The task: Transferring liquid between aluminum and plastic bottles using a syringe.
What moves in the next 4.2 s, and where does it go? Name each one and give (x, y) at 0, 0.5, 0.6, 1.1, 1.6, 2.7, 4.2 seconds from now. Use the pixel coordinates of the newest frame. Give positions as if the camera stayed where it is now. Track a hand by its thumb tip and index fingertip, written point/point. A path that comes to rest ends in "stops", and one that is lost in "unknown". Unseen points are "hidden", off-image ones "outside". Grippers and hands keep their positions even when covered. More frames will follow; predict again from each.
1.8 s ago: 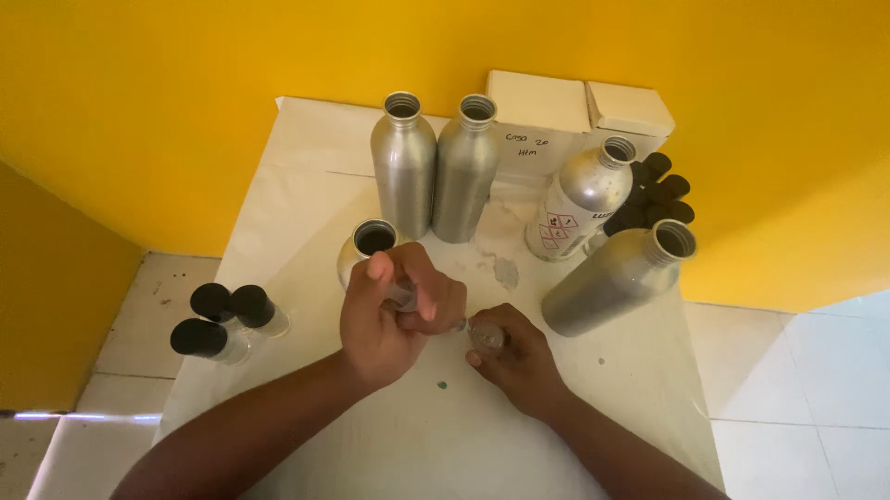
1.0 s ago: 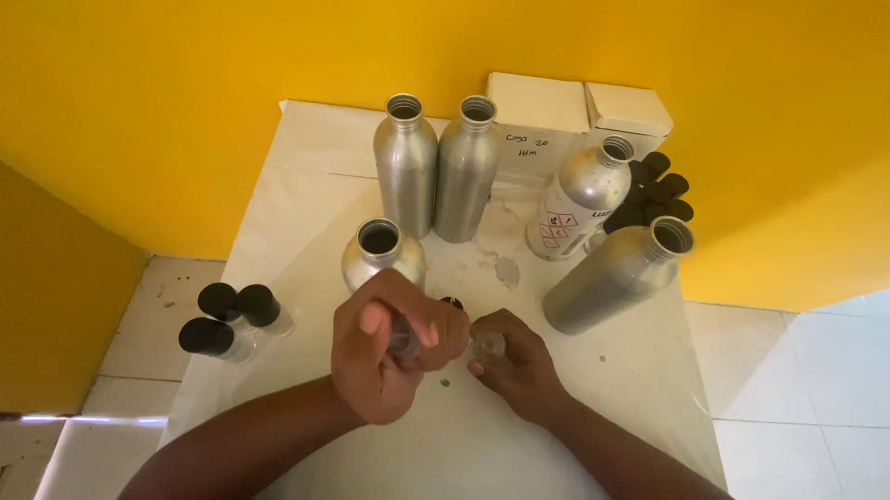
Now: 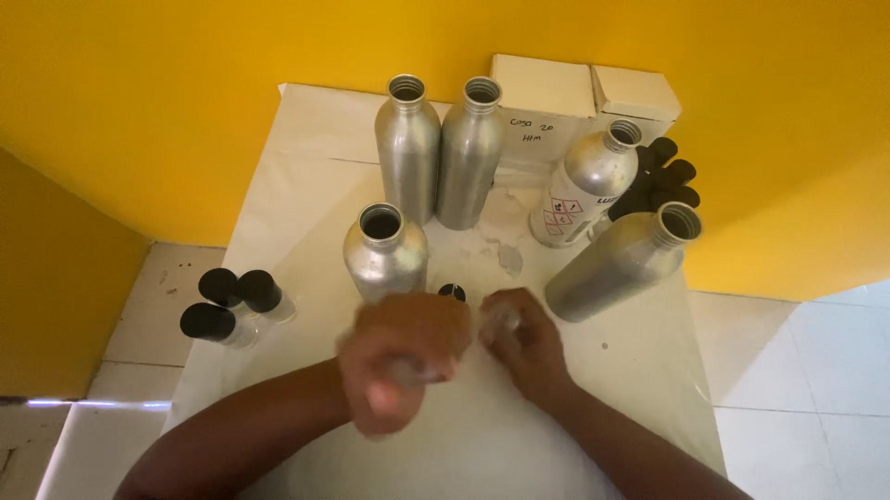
clear syringe with green needle hub: hidden (491, 314) (490, 303) (488, 291) (491, 314) stops
small clear bottle: (502, 324) (531, 295) (530, 292) (528, 287) (527, 288) (521, 304) (505, 320)
black cap with dip tube: (452, 293) (452, 293) (452, 293) (452, 293) (450, 290) (504, 273) (516, 292)
left hand: (393, 383)/(445, 378) (506, 403)/(509, 390) (503, 386)/(505, 372) (513, 372)/(516, 357) (473, 330)/(489, 282) (502, 304)/(518, 256) (522, 322)/(530, 274)
right hand: (484, 333)/(490, 311) (520, 300)/(523, 276) (518, 296)/(520, 277) (516, 285)/(516, 274) (516, 292)/(514, 273) (496, 316)/(499, 286) (496, 314)/(506, 300)

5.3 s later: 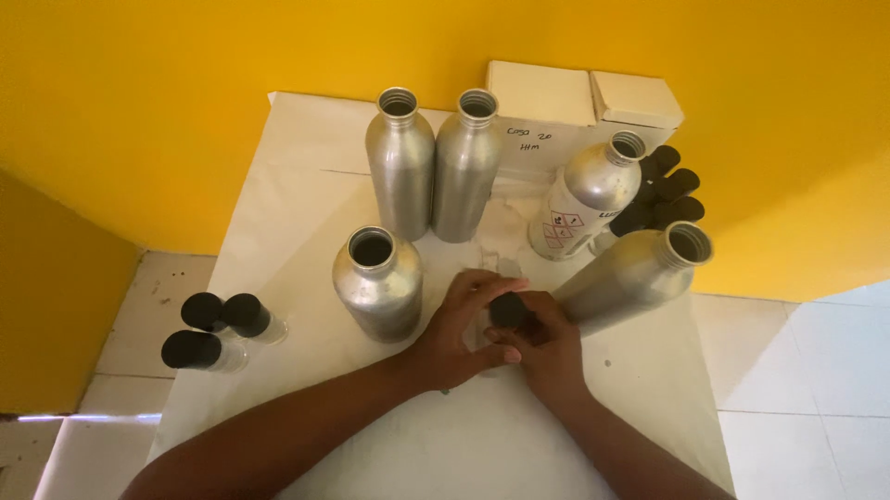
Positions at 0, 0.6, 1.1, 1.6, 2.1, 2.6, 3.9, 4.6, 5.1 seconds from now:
small clear bottle: (498, 333) (493, 335) (499, 337) (502, 347) (626, 373) (698, 253) hidden hidden hidden
black cap with dip tube: (506, 310) (497, 306) (497, 291) (492, 299) (702, 350) (721, 227) hidden hidden hidden
left hand: (520, 347)/(518, 277) (518, 339)/(513, 278) (493, 298)/(498, 268) (493, 311)/(509, 286) (455, 283)/(493, 282) (478, 287)/(502, 285) (519, 364)/(538, 342) (218, 305)/(171, 277) (231, 354)/(181, 335)
right hand: (491, 326)/(511, 310) (491, 332)/(499, 307) (504, 320)/(490, 324) (494, 331)/(493, 348) (658, 389)/(686, 326) (694, 239)/(703, 238) (710, 462)/(866, 433) (469, 350)/(469, 300) (476, 339)/(479, 293)

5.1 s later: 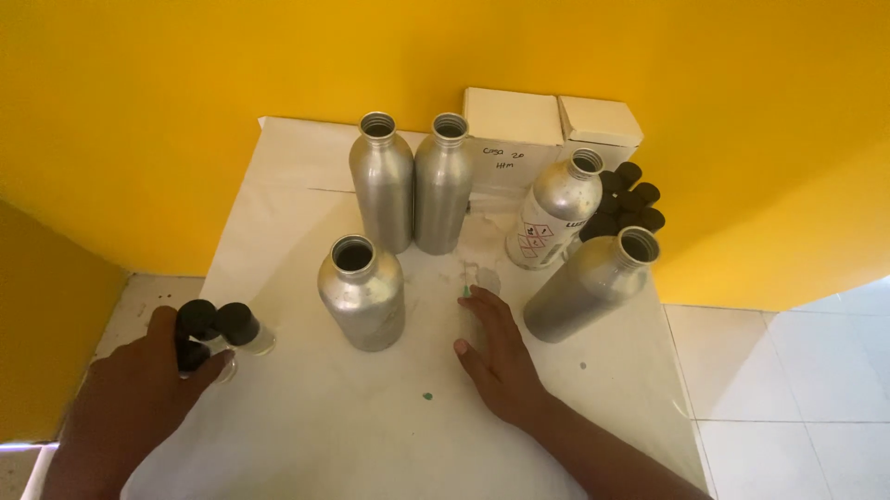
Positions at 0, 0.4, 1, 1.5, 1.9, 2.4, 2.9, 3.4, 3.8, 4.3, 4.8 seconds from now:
small clear bottle: (220, 368) (222, 363) (267, 344) (298, 305) (290, 307) (433, 387) (496, 331) (497, 324) (495, 330) (502, 325) (465, 344)
black cap with dip tube: (191, 356) (193, 354) (242, 327) (276, 284) (255, 289) (383, 441) (471, 351) (466, 339) (460, 349) (449, 352) (423, 322)
small clear bottle with black cap: (203, 324) (202, 325) (247, 303) (286, 261) (273, 272) stops
small clear bottle with black cap: (246, 331) (245, 331) (284, 312) (314, 269) (304, 277) stops
left hand: (226, 363)/(178, 346) (240, 364)/(181, 302) (286, 334)/(242, 293) (310, 295)/(276, 256) (284, 309)/(251, 240) (404, 435)/(406, 371) (479, 369)/(489, 326) (473, 357)/(473, 317) (471, 358)/(472, 321) (464, 368)/(465, 330) (450, 361)/(446, 322)
right hand: (458, 345)/(460, 302) (460, 345)/(463, 302) (461, 347)/(463, 304) (460, 346)/(465, 298) (462, 344)/(466, 302) (456, 372)/(484, 308) (483, 341)/(484, 305) (484, 327)/(491, 307) (476, 344)/(502, 304) (488, 339)/(500, 303) (469, 357)/(462, 317)

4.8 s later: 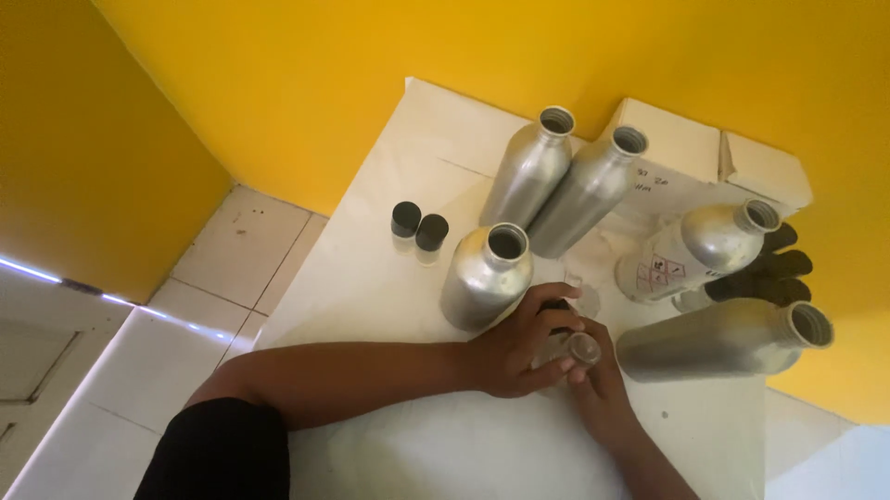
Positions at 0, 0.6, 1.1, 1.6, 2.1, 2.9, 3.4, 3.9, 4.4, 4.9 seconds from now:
clear syringe with green needle hub: (581, 340) (581, 340) (581, 340) (581, 340) (581, 354) (585, 372) (578, 374) (583, 374) (586, 364) (598, 360)
small clear bottle: (581, 350) (570, 346) (561, 322) (563, 321) (568, 322) (569, 336) (570, 328) (578, 338) stops
black cap with dip tube: (556, 317) (551, 310) (544, 291) (547, 288) hidden hidden (563, 293) (563, 310) (559, 317) (561, 320)
left hand: (569, 362)/(581, 324) (569, 352)/(577, 333) (566, 333)/(569, 313) (572, 340)/(567, 313) (576, 339)/(572, 314) (579, 357)/(586, 318) (583, 357)/(582, 297) (548, 328)/(572, 316) (552, 330)/(569, 316) (546, 334)/(559, 331)
right hand: (573, 363)/(567, 322) (555, 362)/(559, 326) (540, 380)/(554, 330) (542, 375)/(564, 341) (555, 370)/(561, 357) (555, 376)/(557, 385) (552, 379)/(558, 379) (561, 363)/(569, 372) (553, 364)/(574, 368) (563, 360)/(583, 369)

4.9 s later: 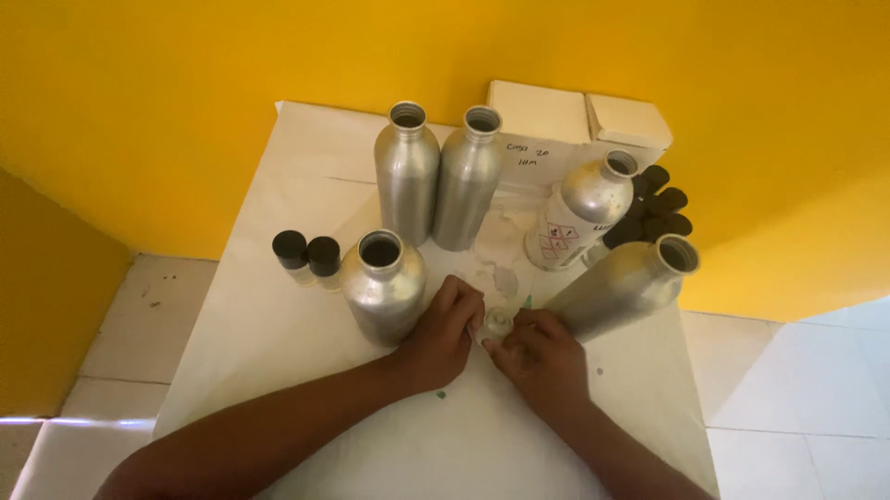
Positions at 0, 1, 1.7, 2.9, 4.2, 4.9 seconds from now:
clear syringe with green needle hub: (517, 340) (509, 398) (546, 399) (376, 186) (393, 203) (400, 210)
left hand: (467, 328)/(475, 323) (490, 339)/(498, 288) (532, 426)/(553, 433) (365, 176)/(401, 173) (360, 160)/(403, 180) (381, 171)/(410, 180)
right hand: (490, 349)/(511, 351) (493, 398)/(487, 385) (521, 400)/(521, 373) (529, 350)/(553, 310) (513, 345)/(532, 299) (502, 338)/(521, 288)

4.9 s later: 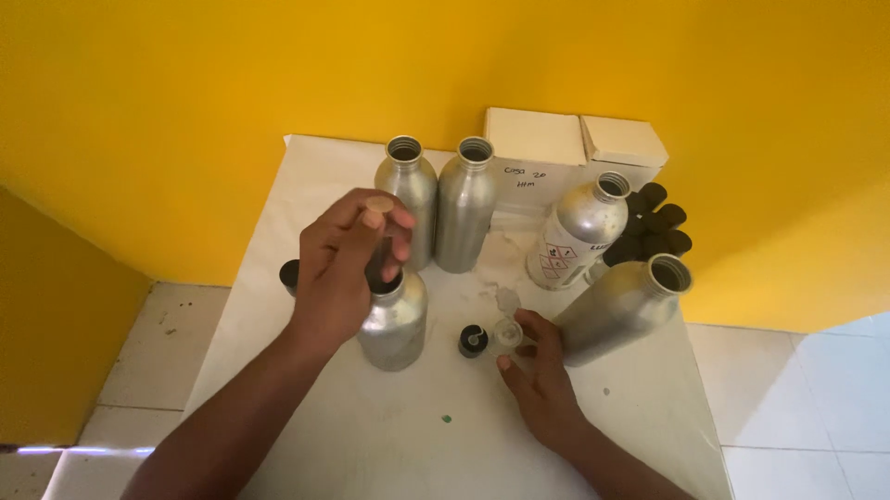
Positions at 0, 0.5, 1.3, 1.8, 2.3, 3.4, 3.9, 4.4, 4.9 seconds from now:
clear syringe with green needle hub: (381, 256) (376, 252) (352, 237) (206, 390) (394, 367) (415, 345) (391, 352) (205, 261) (375, 274)
small clear bottle: (506, 336) (508, 338) (507, 337) (510, 350) (502, 368) (488, 386) (493, 382) (505, 370) (506, 370)
left hand: (375, 211)/(403, 217) (359, 210)/(393, 214) (322, 206)/(348, 197) (62, 440)/(146, 435) (339, 333)/(387, 391) (392, 305)/(433, 346) (356, 318)/(396, 310) (88, 252)/(111, 224) (379, 248)/(396, 232)
right hand: (502, 361)/(519, 311) (502, 361)/(516, 313) (495, 375)/(509, 315) (498, 367)/(512, 330) (494, 387)/(510, 349) (481, 410)/(492, 366) (486, 401)/(499, 363) (494, 390)/(511, 356) (493, 390)/(512, 354)

